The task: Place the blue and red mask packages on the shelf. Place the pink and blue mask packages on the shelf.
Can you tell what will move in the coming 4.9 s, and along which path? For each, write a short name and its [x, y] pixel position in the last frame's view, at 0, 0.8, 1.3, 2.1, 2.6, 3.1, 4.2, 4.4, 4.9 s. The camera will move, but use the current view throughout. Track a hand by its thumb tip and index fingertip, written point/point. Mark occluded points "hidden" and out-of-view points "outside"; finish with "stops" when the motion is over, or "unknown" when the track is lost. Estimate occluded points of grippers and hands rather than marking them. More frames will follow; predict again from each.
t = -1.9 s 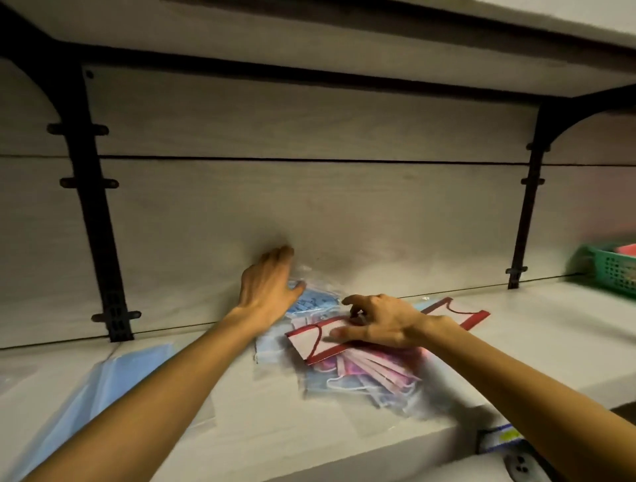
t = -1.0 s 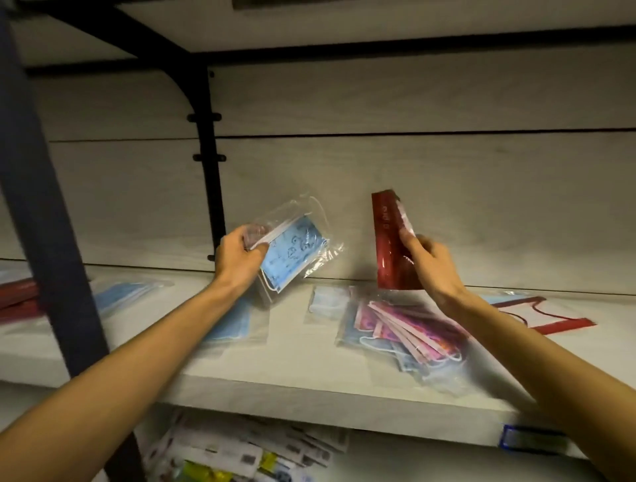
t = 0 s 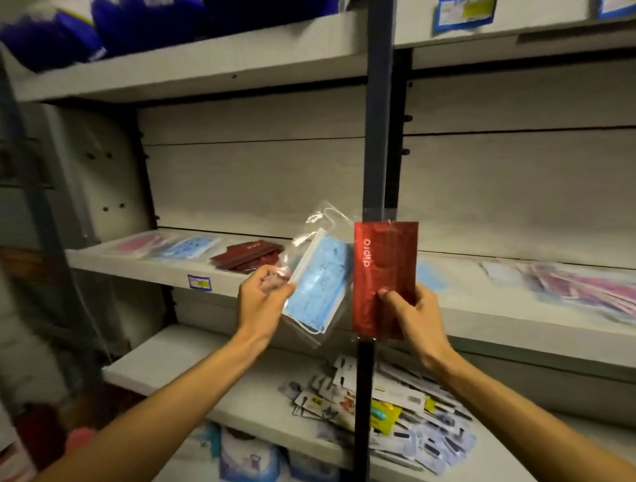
blue patterned mask package: [321, 281] [287, 260] [309, 264] stops
red dipro mask package: [385, 278] [321, 230] [292, 234] [240, 250] [248, 251] stops
pink patterned mask packages: [588, 289] [588, 289] [588, 289] [588, 289] [588, 289] [588, 289] [588, 289] [588, 289] [609, 293]
left hand: [290, 290]/[288, 285] [270, 249]/[271, 242] [256, 230]/[258, 235] [224, 243]/[227, 238] [287, 279]/[283, 272] [473, 331]/[461, 305] [575, 265]/[532, 261] [579, 271]/[533, 269] [593, 279]/[538, 274]
right hand: [382, 289]/[380, 279] [319, 234]/[321, 230] [294, 232]/[298, 227] [242, 240]/[261, 227] [301, 292]/[302, 275] [548, 363]/[548, 332] [612, 279]/[616, 257] [605, 278]/[602, 258] outside

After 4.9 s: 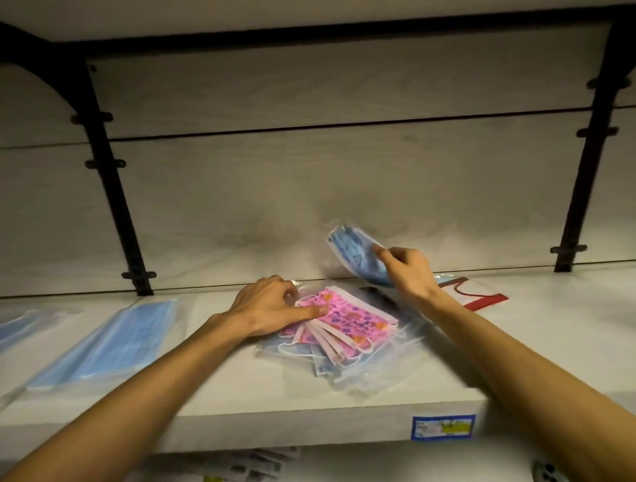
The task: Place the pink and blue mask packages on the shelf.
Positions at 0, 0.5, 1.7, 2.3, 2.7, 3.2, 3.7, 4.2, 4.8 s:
blue patterned mask package: [360, 254] [384, 231] [136, 251] outside outside outside [12, 314] [12, 327] [12, 327]
pink patterned mask packages: [345, 321] [309, 294] outside outside outside outside outside outside outside
left hand: [325, 308]/[296, 302] [283, 285]/[272, 268] outside outside outside outside outside outside outside
right hand: [374, 245]/[378, 270] [407, 206]/[377, 228] [149, 277]/[137, 274] outside outside outside [0, 315]/[24, 309] outside outside

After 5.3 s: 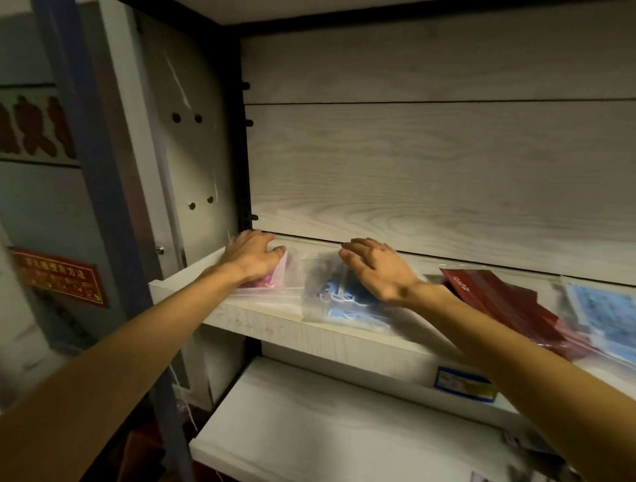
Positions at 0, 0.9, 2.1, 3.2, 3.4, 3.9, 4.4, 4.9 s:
left hand: [285, 245]/[275, 237] outside outside outside outside outside outside outside
right hand: [343, 252]/[342, 249] outside outside outside outside outside outside outside

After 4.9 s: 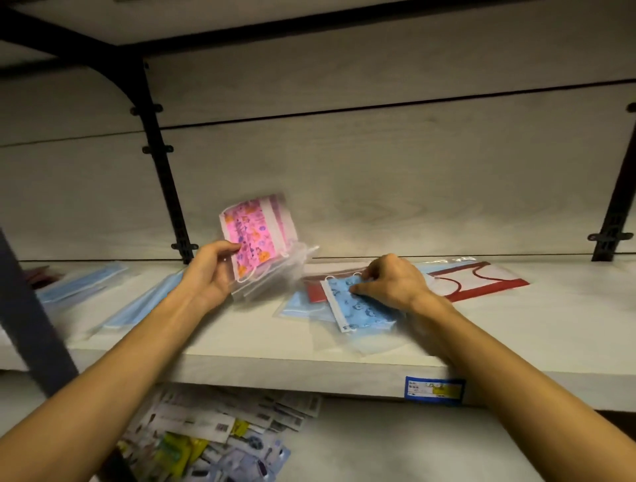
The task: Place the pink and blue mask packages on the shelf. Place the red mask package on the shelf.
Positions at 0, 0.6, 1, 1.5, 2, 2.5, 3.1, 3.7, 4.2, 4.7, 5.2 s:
pink patterned mask packages: [258, 237] [205, 264] [41, 319] outside outside outside outside stops
blue patterned mask package: [358, 304] [367, 292] [162, 297] outside outside outside outside outside [82, 289] stops
left hand: [240, 253]/[249, 242] [171, 285]/[189, 263] outside/[31, 302] outside outside outside outside outside [31, 281]/[49, 276] outside/[26, 276] outside
right hand: [349, 288]/[365, 285] [357, 272]/[377, 249] [173, 265]/[207, 270] outside outside outside outside [6, 263]/[12, 256] [82, 280]/[116, 264] [31, 283]/[81, 262] outside

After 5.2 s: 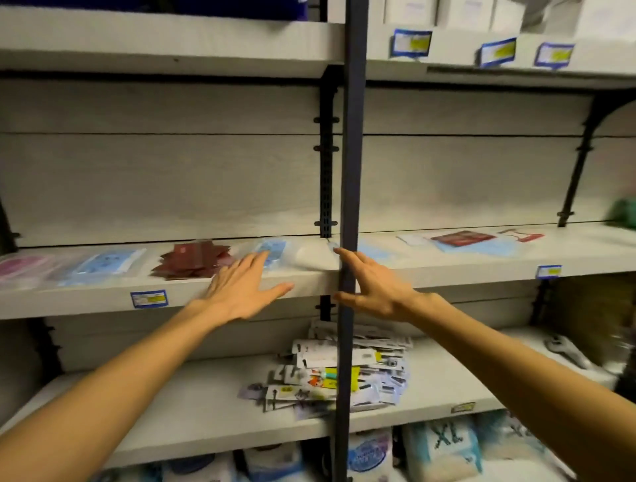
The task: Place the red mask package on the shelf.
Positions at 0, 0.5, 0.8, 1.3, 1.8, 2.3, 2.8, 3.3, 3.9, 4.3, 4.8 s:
red dipro mask package: [463, 238] [463, 238] [463, 238] [463, 238] [457, 239] [423, 231] [417, 213] [415, 205] [389, 233] [293, 280] [195, 260]
red dipro mask package: hidden hidden hidden hidden hidden [478, 229] [485, 224] [483, 197] [446, 214] [361, 250] [266, 241]
left hand: [290, 283]/[267, 248] [431, 292]/[419, 263] [474, 268]/[458, 250] [481, 237]/[466, 239] [467, 240]/[438, 225] [423, 236]/[421, 231] [417, 220]/[411, 217] [409, 214]/[405, 209] [378, 247]/[373, 236] [279, 297]/[275, 282] [178, 290]/[179, 263]
right hand: [332, 295]/[335, 244] [480, 307]/[497, 259] [527, 282]/[538, 249] [532, 244]/[533, 225] [499, 220]/[497, 210] [459, 227]/[452, 223] [461, 233]/[465, 233] [465, 205]/[466, 207] [423, 231]/[423, 224] [354, 260]/[354, 255] [269, 246]/[269, 237]

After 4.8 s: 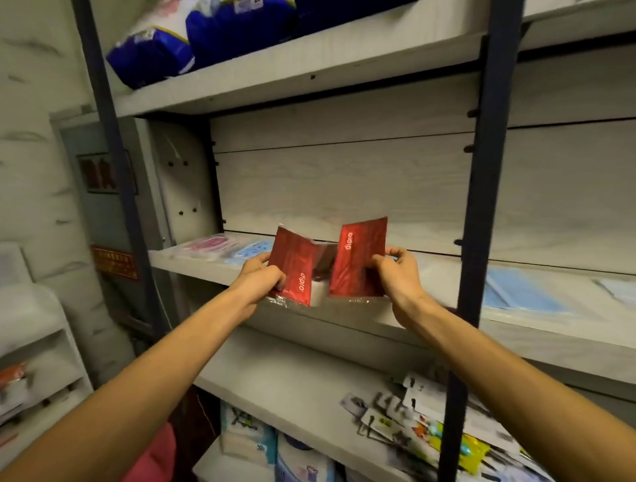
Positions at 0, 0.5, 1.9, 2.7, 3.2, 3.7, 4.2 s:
red dipro mask package: [292, 265] [302, 246] [297, 257] hidden hidden hidden hidden
red dipro mask package: [359, 258] [330, 237] [311, 255] hidden hidden hidden hidden
left hand: [276, 290]/[286, 264] [288, 263]/[291, 236] [520, 381]/[533, 350] outside outside outside outside
right hand: [372, 263]/[375, 254] [337, 244]/[344, 236] [594, 403]/[600, 362] outside outside outside outside

